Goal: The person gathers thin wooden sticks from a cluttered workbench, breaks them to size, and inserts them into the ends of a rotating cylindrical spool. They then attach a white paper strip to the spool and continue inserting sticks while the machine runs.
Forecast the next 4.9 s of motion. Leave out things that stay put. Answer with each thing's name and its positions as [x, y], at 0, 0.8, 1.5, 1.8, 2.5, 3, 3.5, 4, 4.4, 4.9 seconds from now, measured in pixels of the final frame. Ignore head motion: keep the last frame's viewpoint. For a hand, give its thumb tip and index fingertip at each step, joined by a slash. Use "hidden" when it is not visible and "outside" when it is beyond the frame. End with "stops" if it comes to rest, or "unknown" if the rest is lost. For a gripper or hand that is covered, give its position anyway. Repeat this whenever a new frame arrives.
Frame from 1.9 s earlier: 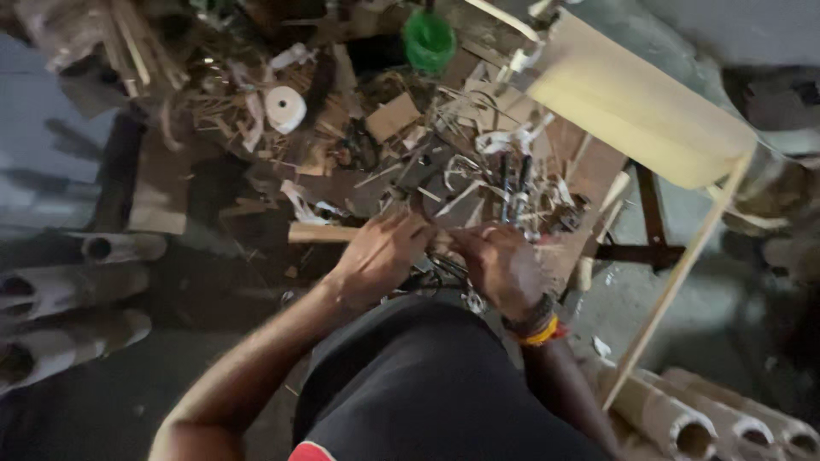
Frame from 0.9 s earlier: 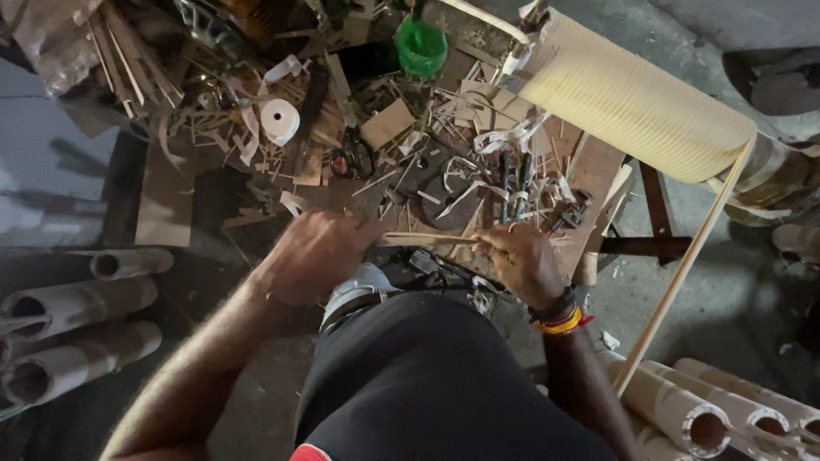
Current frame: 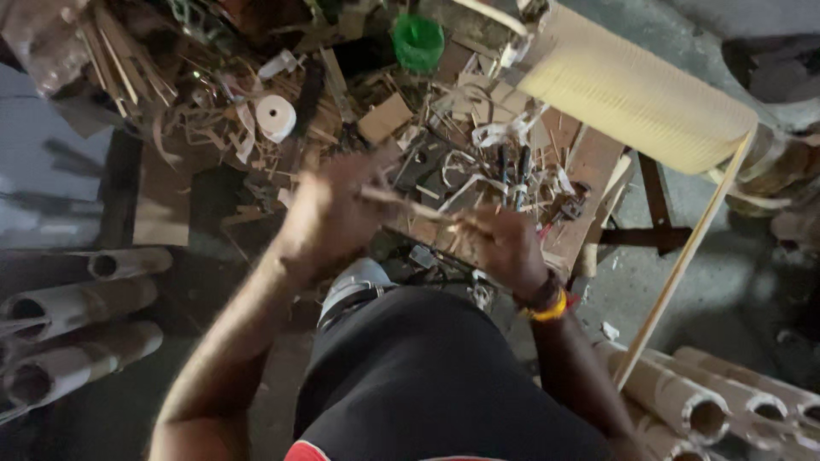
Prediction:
bundle of thin wooden sticks: [416, 209] [468, 161] [474, 158] [501, 197] [534, 202] [523, 199] [543, 188] [577, 212] [622, 217] hidden
left hand: [405, 205]/[396, 173] [467, 136]/[460, 138] [476, 153]/[475, 148] [508, 190]/[510, 179] [520, 216]/[537, 199] [537, 199]/[547, 193] [528, 205]/[552, 198] [567, 216]/[577, 215] [598, 220]/[611, 219] [595, 223]/[611, 223]
right hand: [470, 223]/[460, 221] [476, 176]/[464, 182] [489, 186]/[493, 166] [536, 173]/[562, 131] [559, 191]/[563, 176] [585, 177]/[594, 158] [584, 175]/[589, 157] [638, 191]/[691, 167] [678, 206]/[688, 199] [709, 160]/[721, 156]

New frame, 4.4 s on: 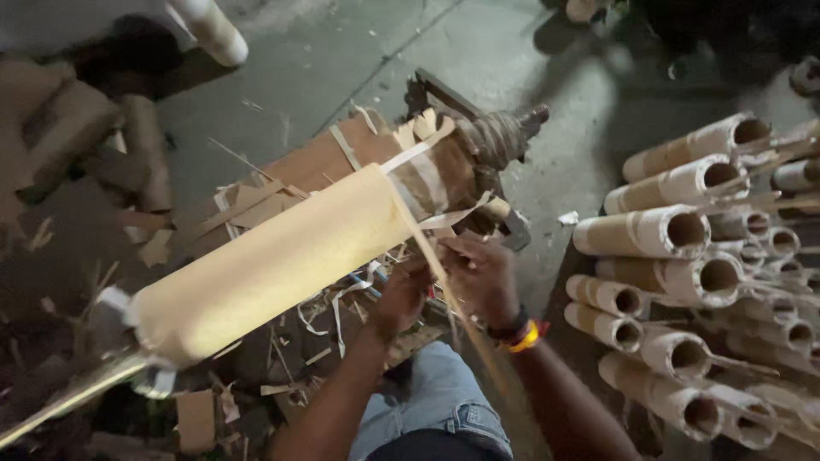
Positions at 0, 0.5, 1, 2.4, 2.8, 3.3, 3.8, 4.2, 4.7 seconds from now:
bundle of thin wooden sticks: [433, 275] hidden hidden hidden [392, 162] [426, 179] [437, 196] [441, 201] [449, 210]
left hand: [430, 271]/[437, 257] [427, 290]/[437, 273] [430, 281]/[438, 274] [382, 205]/[388, 199] [389, 166]/[393, 159] [391, 164]/[394, 154] [403, 169]/[404, 171] [410, 179]/[418, 179] [416, 187]/[422, 186]
right hand: [446, 251]/[445, 239] [413, 224]/[415, 212] [415, 222]/[417, 212] [437, 221]/[436, 211] [444, 228]/[447, 225] [444, 235]/[445, 223] [450, 233]/[453, 230] [454, 230]/[458, 225] [462, 242]/[465, 227]

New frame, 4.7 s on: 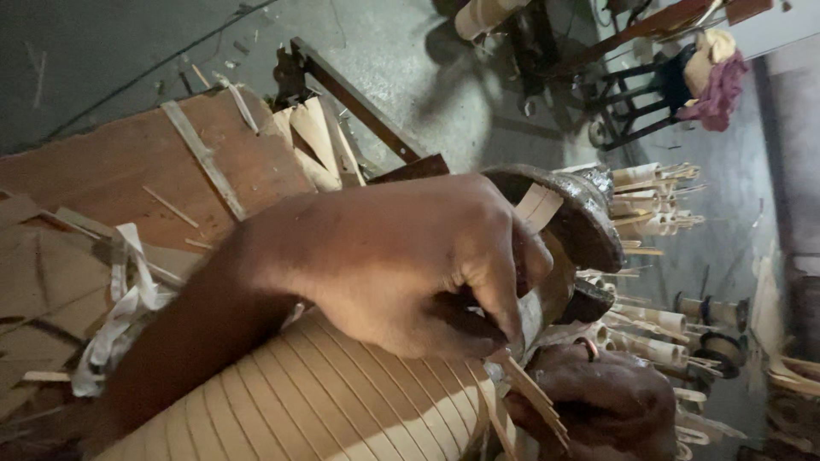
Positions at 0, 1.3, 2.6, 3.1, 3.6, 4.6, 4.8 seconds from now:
bundle of thin wooden sticks: [525, 384] [492, 289] outside outside outside hidden hidden
left hand: [489, 361]/[497, 356] [450, 289]/[452, 284] outside outside unknown
right hand: [515, 416]/[518, 390] [504, 388]/[517, 342] unknown

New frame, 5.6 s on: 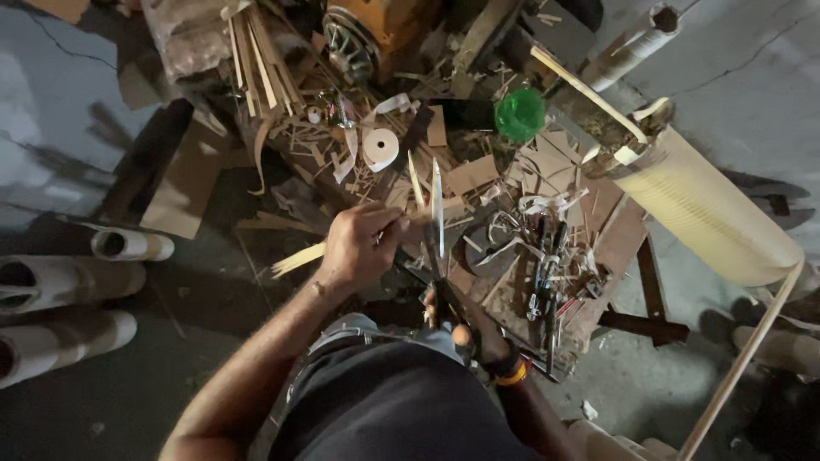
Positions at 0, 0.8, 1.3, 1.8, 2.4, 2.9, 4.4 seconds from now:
bundle of thin wooden sticks: [348, 243] [336, 243] [345, 244] [328, 262] [408, 248] [460, 227] [473, 189]
large black-handled scissors: [437, 260] [428, 261] [436, 261] [450, 220] [431, 197] stops
left hand: [401, 222]/[400, 213] [397, 235]/[398, 228] [406, 242]/[408, 234] [366, 237]/[368, 223] [426, 237]/[431, 226] [469, 223]/[471, 213] [477, 186]/[480, 188]
right hand: [453, 327]/[429, 290] [432, 309]/[419, 295] [425, 326]/[427, 314] [431, 240]/[448, 247] [442, 234]/[449, 216] [486, 215]/[496, 201] [523, 199]/[521, 178]

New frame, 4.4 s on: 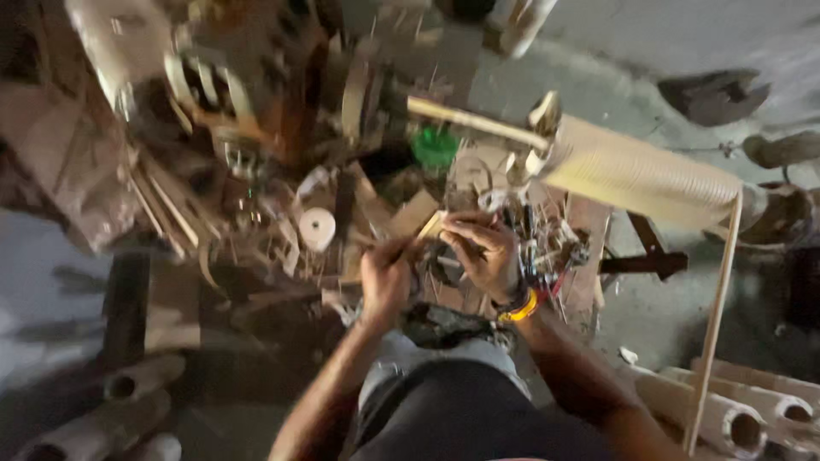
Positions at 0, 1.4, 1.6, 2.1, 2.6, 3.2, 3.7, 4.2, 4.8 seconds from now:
bundle of thin wooden sticks: [407, 250] [543, 413] [525, 413] [515, 403] [498, 390] [516, 413] [510, 432] [471, 400] [493, 318]
left hand: [410, 247]/[415, 244] [600, 413]/[597, 396] [602, 425]/[603, 410] [582, 410]/[589, 402] [567, 407]/[584, 398] [574, 400]/[577, 383] [576, 391]/[571, 378] [561, 403]/[572, 386] [565, 309]/[562, 300]
right hand: [458, 241]/[447, 224] [615, 389]/[604, 378] [591, 404]/[587, 389] [598, 393]/[597, 382] [600, 381]/[590, 374] [604, 380]/[614, 372] [605, 391]/[620, 374] [594, 384]/[585, 374] [572, 305]/[566, 295]

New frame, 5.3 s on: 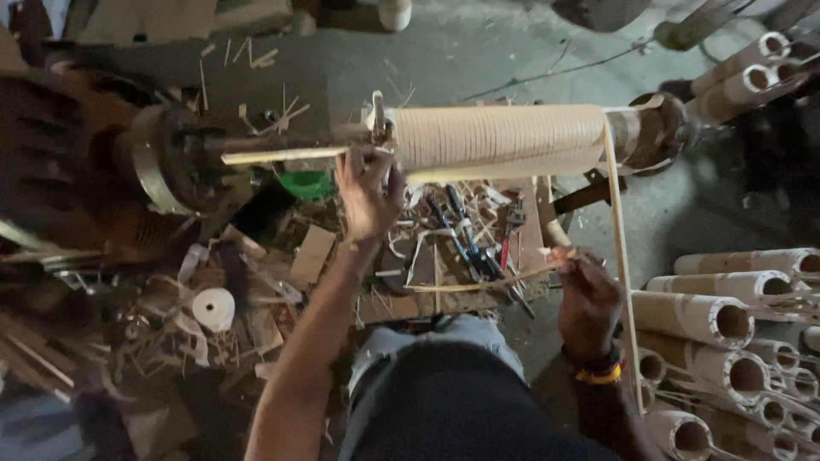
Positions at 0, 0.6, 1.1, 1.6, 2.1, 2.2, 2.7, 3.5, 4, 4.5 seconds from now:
left hand: [394, 169]/[393, 157] [388, 162]/[384, 149] [385, 164]/[382, 151] [377, 168]/[378, 153] [376, 166]/[374, 156] [377, 165]/[375, 154] [377, 170]/[374, 157] [386, 166]/[384, 156] [387, 166]/[393, 155] [396, 165]/[397, 154]
right hand: [566, 264]/[559, 253] [565, 249]/[556, 241] [558, 253]/[551, 246] [556, 251]/[547, 243] stops

